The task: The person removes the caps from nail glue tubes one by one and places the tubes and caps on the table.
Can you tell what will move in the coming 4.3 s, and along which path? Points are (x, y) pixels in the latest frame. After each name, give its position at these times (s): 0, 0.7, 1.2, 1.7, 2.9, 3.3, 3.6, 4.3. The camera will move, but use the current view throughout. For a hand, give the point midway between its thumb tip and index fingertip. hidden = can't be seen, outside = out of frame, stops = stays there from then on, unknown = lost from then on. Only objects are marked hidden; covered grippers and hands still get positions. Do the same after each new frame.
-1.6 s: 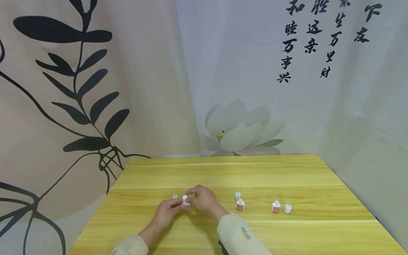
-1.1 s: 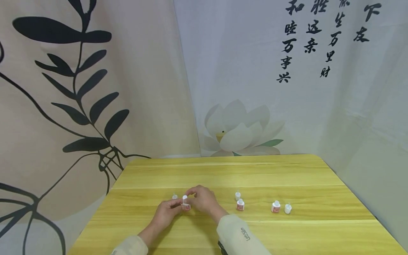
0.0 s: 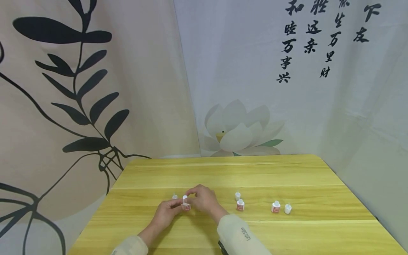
white glue cap with brush: (185, 198) (185, 198) (185, 195) (186, 194) (190, 191) (193, 188) stops
right hand: (181, 198) (180, 198) (180, 195) (181, 193) (186, 188) (189, 186) stops

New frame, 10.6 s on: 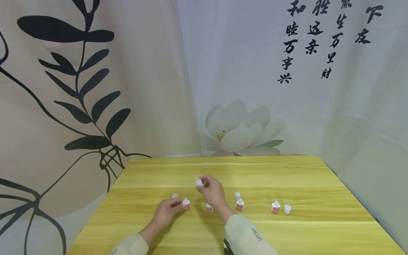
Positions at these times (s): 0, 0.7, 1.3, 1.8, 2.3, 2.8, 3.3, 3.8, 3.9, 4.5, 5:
white glue cap with brush: (200, 183) (198, 182) (198, 179) (199, 182) (204, 187) (209, 192) (213, 195) (215, 201) (215, 202) (214, 208) (215, 211)
right hand: (194, 184) (193, 182) (193, 180) (193, 184) (198, 189) (203, 193) (207, 198) (209, 204) (209, 204) (208, 211) (209, 215)

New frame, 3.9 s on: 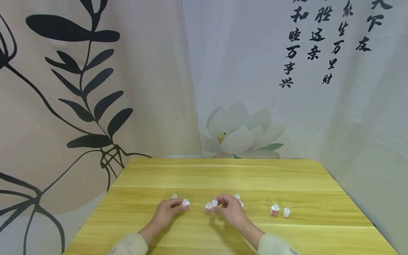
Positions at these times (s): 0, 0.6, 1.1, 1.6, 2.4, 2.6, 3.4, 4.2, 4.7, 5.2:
white glue cap with brush: (215, 203) (214, 210) (215, 213) (214, 217) (213, 221) stops
left hand: (184, 205) (184, 205) (183, 205) (184, 205) (183, 205) (183, 205) (184, 205) (184, 205) (182, 205) (175, 204)
right hand: (209, 206) (208, 212) (209, 216) (208, 220) (208, 224) (208, 224) (208, 225) (208, 225) (209, 225) (212, 222)

